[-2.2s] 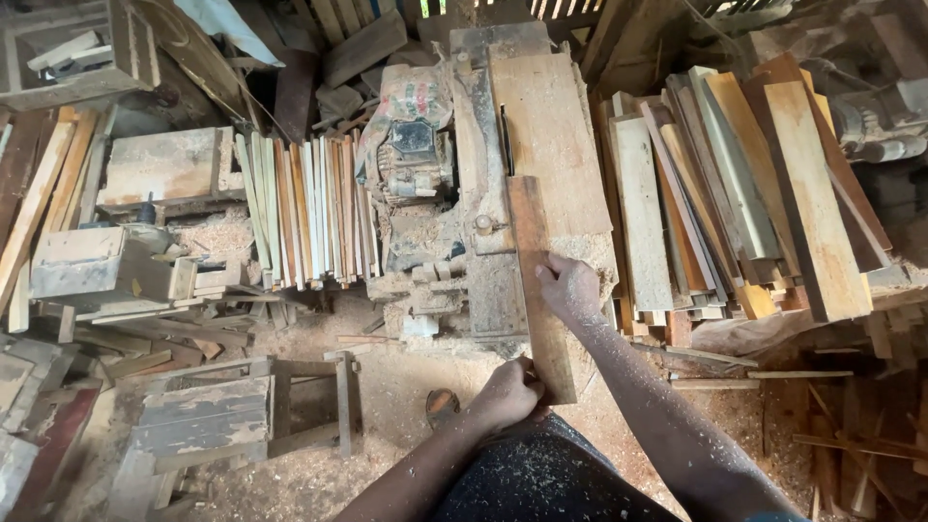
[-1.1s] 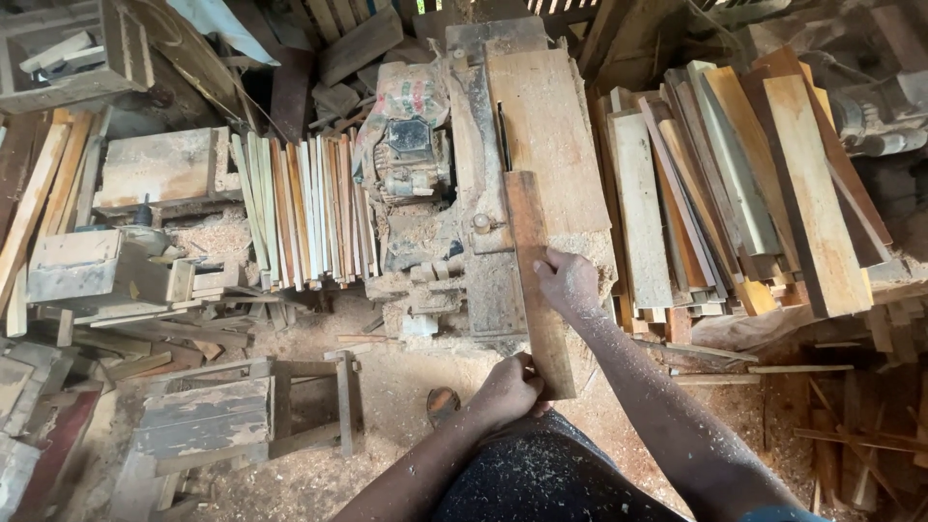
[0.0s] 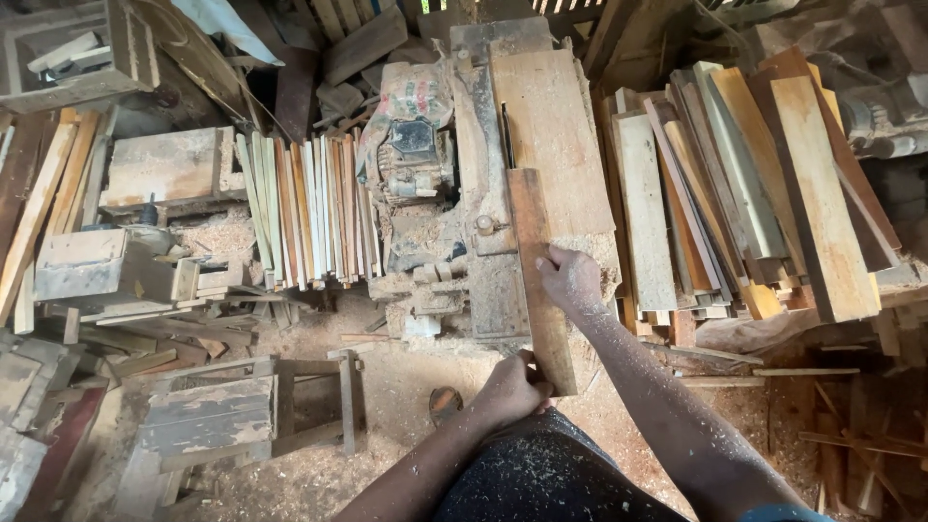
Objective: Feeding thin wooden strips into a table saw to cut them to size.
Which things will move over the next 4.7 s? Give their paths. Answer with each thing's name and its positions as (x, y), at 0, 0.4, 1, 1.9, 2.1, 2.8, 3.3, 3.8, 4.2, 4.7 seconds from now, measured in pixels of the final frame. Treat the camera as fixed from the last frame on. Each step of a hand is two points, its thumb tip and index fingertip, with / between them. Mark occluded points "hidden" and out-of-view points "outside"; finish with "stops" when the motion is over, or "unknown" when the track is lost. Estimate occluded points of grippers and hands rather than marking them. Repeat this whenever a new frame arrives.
left hand: (550, 389)/(544, 370) (551, 382)/(543, 370) (542, 390)/(547, 386) (541, 379)/(543, 374) (541, 377)/(543, 372) (539, 381)/(544, 375) (540, 377)/(543, 371) (542, 382)/(541, 371) (544, 387)/(544, 375) (566, 391)/(539, 348)
right hand: (534, 267)/(539, 267) (532, 267)/(536, 262) (540, 270)/(547, 288) (538, 263)/(548, 281) (537, 261)/(543, 277) (536, 265)/(550, 253) (536, 260)/(548, 278) (540, 263)/(551, 284) (538, 265)/(547, 286) (536, 254)/(541, 253)

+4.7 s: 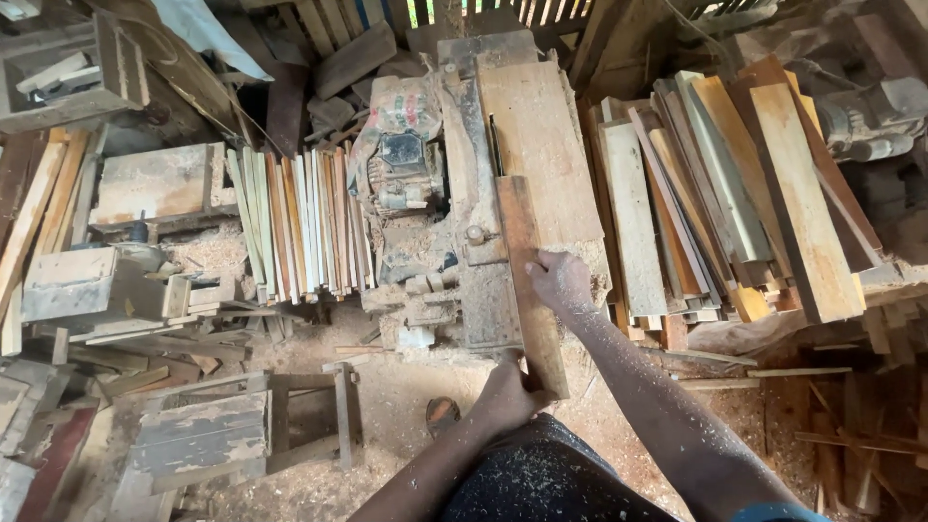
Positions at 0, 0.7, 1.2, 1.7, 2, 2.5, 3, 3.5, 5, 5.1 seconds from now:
wooden plank: (531, 286) (526, 261) (526, 240) (523, 216) (524, 206) (534, 294) (594, 214) (532, 299) (519, 227) (520, 225)
left hand: (560, 401)/(533, 358) (543, 371)/(525, 307) (536, 342)/(522, 283) (532, 324)/(517, 278) (528, 305)/(517, 258) (539, 369)/(526, 373) (537, 326)/(518, 302) (548, 390)/(527, 375) (542, 342)/(523, 303) (541, 329)/(516, 269)
right hand: (528, 263)/(534, 262) (522, 249)/(528, 253) (521, 230)/(528, 234) (527, 239)/(529, 236) (529, 229)/(529, 228) (551, 313)/(553, 312) (574, 254)/(574, 251) (525, 277)/(533, 280) (524, 257)/(528, 248) (522, 250)/(525, 241)

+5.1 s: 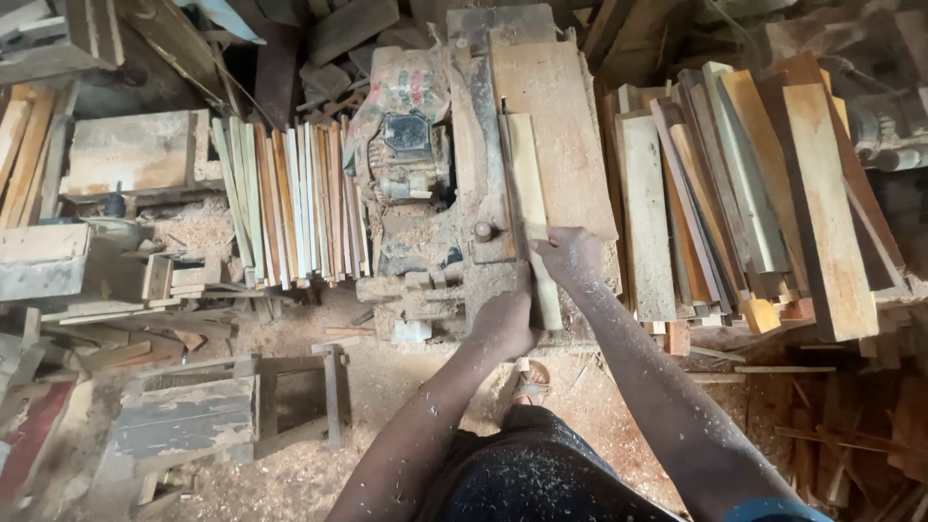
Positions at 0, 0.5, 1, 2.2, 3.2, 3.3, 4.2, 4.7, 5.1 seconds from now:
wooden plank: (532, 220) (526, 188) (527, 183) (562, 305) (531, 281) (530, 278) (522, 219) (517, 192) (533, 304)
left hand: (552, 333)/(527, 268) (538, 297)/(520, 232) (531, 286)/(522, 241) (580, 380)/(574, 382) (540, 408)/(532, 334) (541, 404)/(531, 329) (538, 333)/(526, 268) (526, 303)/(519, 240) (542, 391)/(533, 392)
right hand: (532, 245)/(534, 235) (529, 216)/(534, 215) (534, 212)/(539, 218) (562, 305)/(567, 297) (526, 248)/(537, 238) (525, 243)/(536, 235) (521, 244)/(528, 236) (517, 211)/(523, 205) (544, 330)/(546, 327)

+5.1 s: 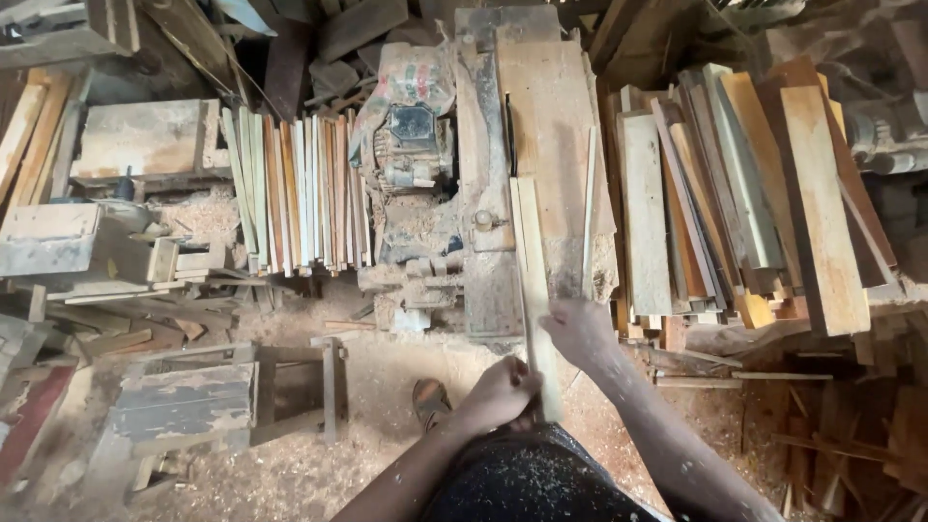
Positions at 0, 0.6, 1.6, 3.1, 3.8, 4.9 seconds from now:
wooden plank: (535, 294) (559, 247) (534, 274) (522, 180) (536, 259) (552, 294)
left hand: (541, 378)/(533, 380) (560, 366)/(548, 369) (533, 406)/(535, 320) (532, 284)/(527, 226) (548, 342)/(538, 326) (558, 372)/(553, 374)
right hand: (545, 321)/(547, 319) (558, 234)/(565, 258) (533, 241)/(532, 242) (526, 213)/(526, 208) (544, 294)/(552, 307) (552, 314)/(555, 314)

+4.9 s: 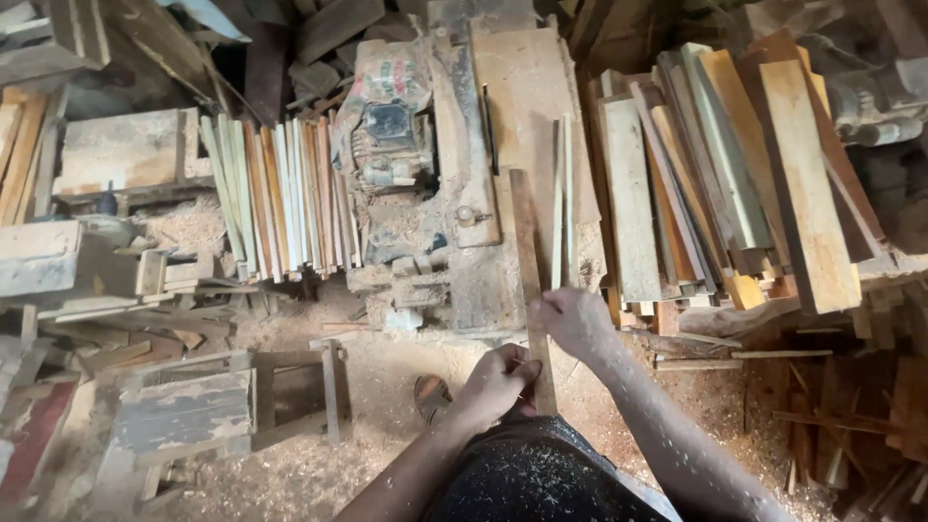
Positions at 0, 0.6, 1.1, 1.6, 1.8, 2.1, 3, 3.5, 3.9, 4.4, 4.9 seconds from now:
wooden plank: (531, 287) (523, 284) (513, 282) (513, 267) (512, 256) (503, 236) (498, 182) (511, 264) (546, 233) (520, 264) (512, 268)
left hand: (538, 365)/(535, 367) (523, 362)/(521, 366) (527, 370)/(517, 357) (515, 402)/(515, 317) (509, 379)/(515, 307) (514, 364)/(504, 293) (512, 291)/(503, 229) (531, 359)/(514, 350) (527, 300)/(504, 284) (535, 352)/(522, 346) (548, 386)/(504, 316)
right hand: (533, 307)/(537, 306) (555, 232)/(568, 230) (502, 248)/(505, 237) (505, 223)/(505, 220) (502, 214)/(504, 208) (496, 206)/(499, 200) (497, 200)/(503, 197) (519, 290)/(524, 294) (535, 237)/(538, 235) (516, 235)/(524, 253) (506, 238)/(514, 242)

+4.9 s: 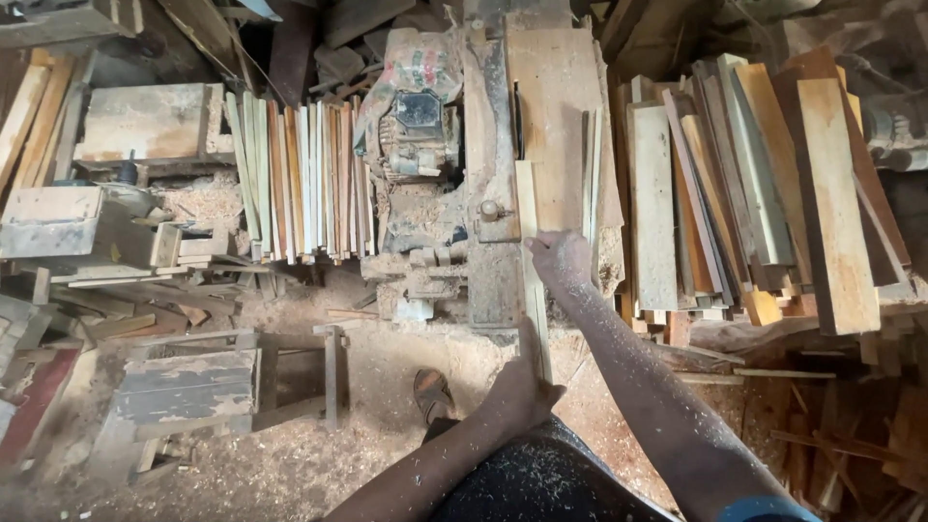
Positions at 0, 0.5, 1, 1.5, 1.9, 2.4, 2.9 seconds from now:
wooden plank: (532, 271) (534, 259) (529, 219) (526, 192) (523, 177) (520, 152) (533, 266)
left hand: (562, 392)/(521, 318) (538, 387)/(532, 305) (541, 341)/(529, 268) (535, 302)/(528, 238) (529, 276)/(523, 239) (529, 236)/(521, 196) (550, 338)/(541, 347)
right hand: (527, 242)/(535, 246) (524, 225)/(534, 240) (534, 253)/(537, 249) (524, 227)/(527, 225) (525, 213)/(526, 214) (522, 196)/(521, 197) (537, 321)/(534, 321)

